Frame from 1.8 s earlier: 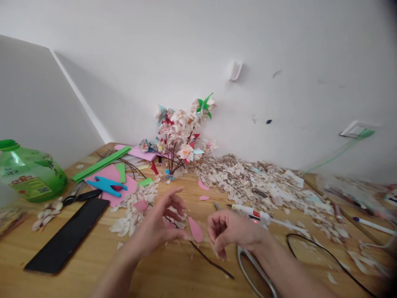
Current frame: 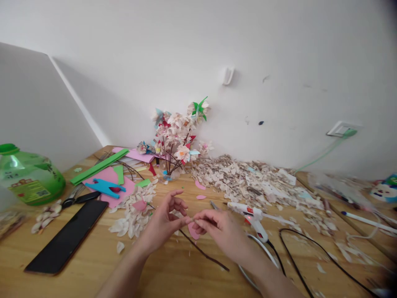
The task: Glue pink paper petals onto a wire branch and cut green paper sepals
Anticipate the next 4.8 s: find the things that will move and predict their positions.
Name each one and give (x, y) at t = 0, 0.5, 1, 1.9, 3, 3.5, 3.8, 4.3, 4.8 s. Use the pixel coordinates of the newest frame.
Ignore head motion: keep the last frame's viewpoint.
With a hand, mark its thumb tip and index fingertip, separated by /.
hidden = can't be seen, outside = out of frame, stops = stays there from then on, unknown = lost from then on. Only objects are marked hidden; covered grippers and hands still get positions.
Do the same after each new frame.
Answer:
white hot glue gun: (249, 214) (249, 214) (249, 214) (249, 214) (249, 214) (249, 214) (249, 214) (248, 210) (232, 219)
pink paper petal: (194, 229) (194, 229) (194, 229) (192, 226) (197, 216) (188, 217) (178, 202) (182, 208) (184, 206)
left hand: (190, 217)/(184, 193) (190, 219)/(185, 194) (192, 227)/(187, 194) (186, 225)/(180, 189) (178, 202)/(174, 186) (190, 216)/(185, 197) (179, 201)/(171, 189) (184, 206)/(174, 194) (183, 205)/(172, 195)
right hand: (196, 220)/(191, 226) (200, 219)/(192, 226) (197, 229)/(196, 238) (193, 240)/(199, 238) (206, 217)/(207, 201) (202, 222)/(206, 210) (257, 232)/(262, 247) (242, 216)/(243, 220) (224, 229)/(218, 226)

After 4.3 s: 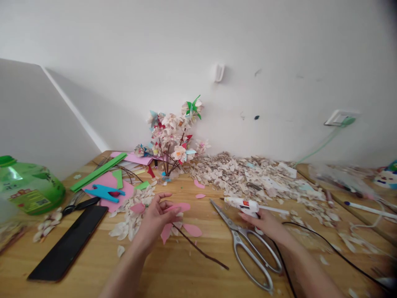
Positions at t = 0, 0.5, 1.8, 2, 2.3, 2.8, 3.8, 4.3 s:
white hot glue gun: (246, 206) (229, 216) (226, 218) (227, 218) (226, 217) (228, 215) (229, 217) (241, 201)
right hand: (241, 212)/(243, 216) (223, 227)/(218, 224) (222, 230)/(219, 224) (222, 229)/(218, 225) (222, 226)/(218, 224) (222, 226)/(219, 221) (221, 227)/(216, 218) (236, 208)/(238, 215)

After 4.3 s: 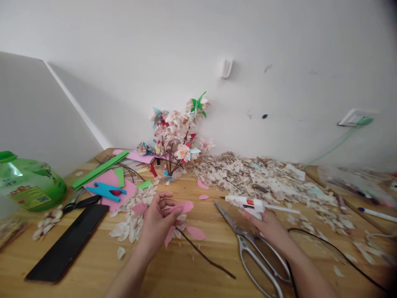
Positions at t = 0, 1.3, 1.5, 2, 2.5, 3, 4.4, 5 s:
white hot glue gun: (248, 204) (232, 225) (234, 224) (232, 226) (246, 208) stops
pink paper petal: (183, 207) (189, 213) (189, 212) (188, 211) (185, 207) (181, 204) (180, 211) (174, 210)
left hand: (184, 207)/(172, 197) (190, 210)/(180, 201) (189, 210)/(179, 202) (189, 210)/(179, 201) (185, 206)/(174, 198) (180, 205)/(176, 191) (165, 233)/(165, 228) (158, 225)/(164, 221)
right hand: (242, 212)/(244, 219) (226, 233)/(221, 224) (227, 233)/(222, 224) (227, 234)/(221, 226) (241, 213)/(240, 214) (281, 234)/(279, 209) (180, 214)/(183, 213) (175, 211)/(176, 210)

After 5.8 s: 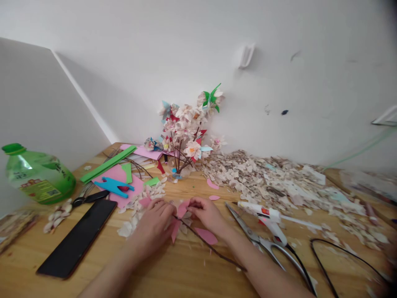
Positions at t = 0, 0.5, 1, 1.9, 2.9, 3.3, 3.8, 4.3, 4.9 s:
wire branch with paper flowers: (186, 224) (186, 224) (184, 225) (185, 228) (191, 219) (190, 219) (191, 217) stops
pink paper petal: (182, 209) (183, 208) (181, 209) (182, 209) (189, 201) (188, 202) (188, 200) (186, 199) (186, 197)
left hand: (172, 218)/(177, 219) (171, 217)/(176, 218) (172, 218)/(177, 219) (174, 219)/(180, 221) (174, 215)/(187, 212) (175, 214)/(183, 209) (176, 211)/(180, 206) (175, 210)/(180, 206) (178, 211)/(186, 204)
right hand: (188, 209)/(186, 209) (188, 208)/(185, 208) (188, 210)/(181, 210) (190, 243)/(194, 249) (210, 237)/(204, 237) (214, 236)/(204, 239) (212, 231)/(207, 240) (212, 229)/(208, 239) (209, 229)/(207, 236)

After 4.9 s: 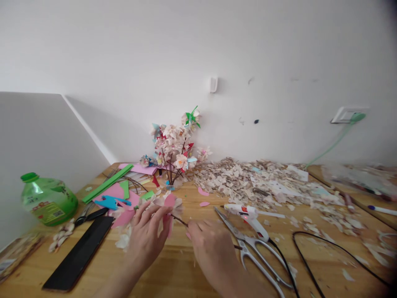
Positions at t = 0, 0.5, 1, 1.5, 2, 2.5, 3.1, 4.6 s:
wire branch with paper flowers: (179, 219) (182, 213) (180, 213) (176, 225) (178, 233) stops
pink paper petal: (169, 201) (179, 199) (183, 202) (177, 212) (173, 214) stops
pink paper petal: (189, 239) (189, 239) (189, 239) (189, 239) (189, 239) (193, 239) (196, 240) (180, 236)
left hand: (166, 217)/(171, 208) (154, 216)/(152, 202) (133, 215)/(124, 207) (139, 217)/(130, 208) (143, 220)/(134, 211) (147, 229)/(141, 219) (150, 232)/(148, 225) (188, 232)/(179, 221)
right hand: (195, 230)/(192, 236) (198, 225)/(195, 231) (196, 226)/(191, 244) (192, 239)/(187, 238) (208, 238)/(201, 227) (208, 247)/(198, 230) (207, 246)/(198, 232) (249, 225)/(252, 218)

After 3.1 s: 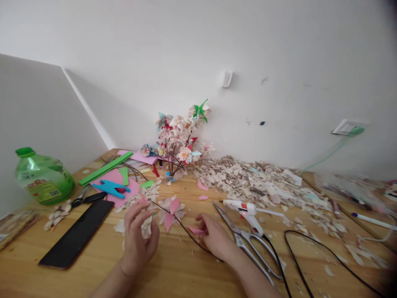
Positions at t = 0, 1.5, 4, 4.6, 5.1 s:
white hot glue gun: (244, 209) (243, 209) (232, 235) (234, 233) (242, 220)
pink paper petal: (197, 230) (187, 224) (188, 221) (189, 221) (185, 218)
left hand: (153, 219)/(154, 212) (191, 222)/(182, 210) (190, 221)/(180, 214) (190, 220)/(181, 213) (185, 216)/(177, 211)
right hand: (204, 236)/(196, 222) (246, 220)/(248, 214) (227, 239)/(228, 240) (226, 237)/(225, 237) (236, 224)/(233, 220)

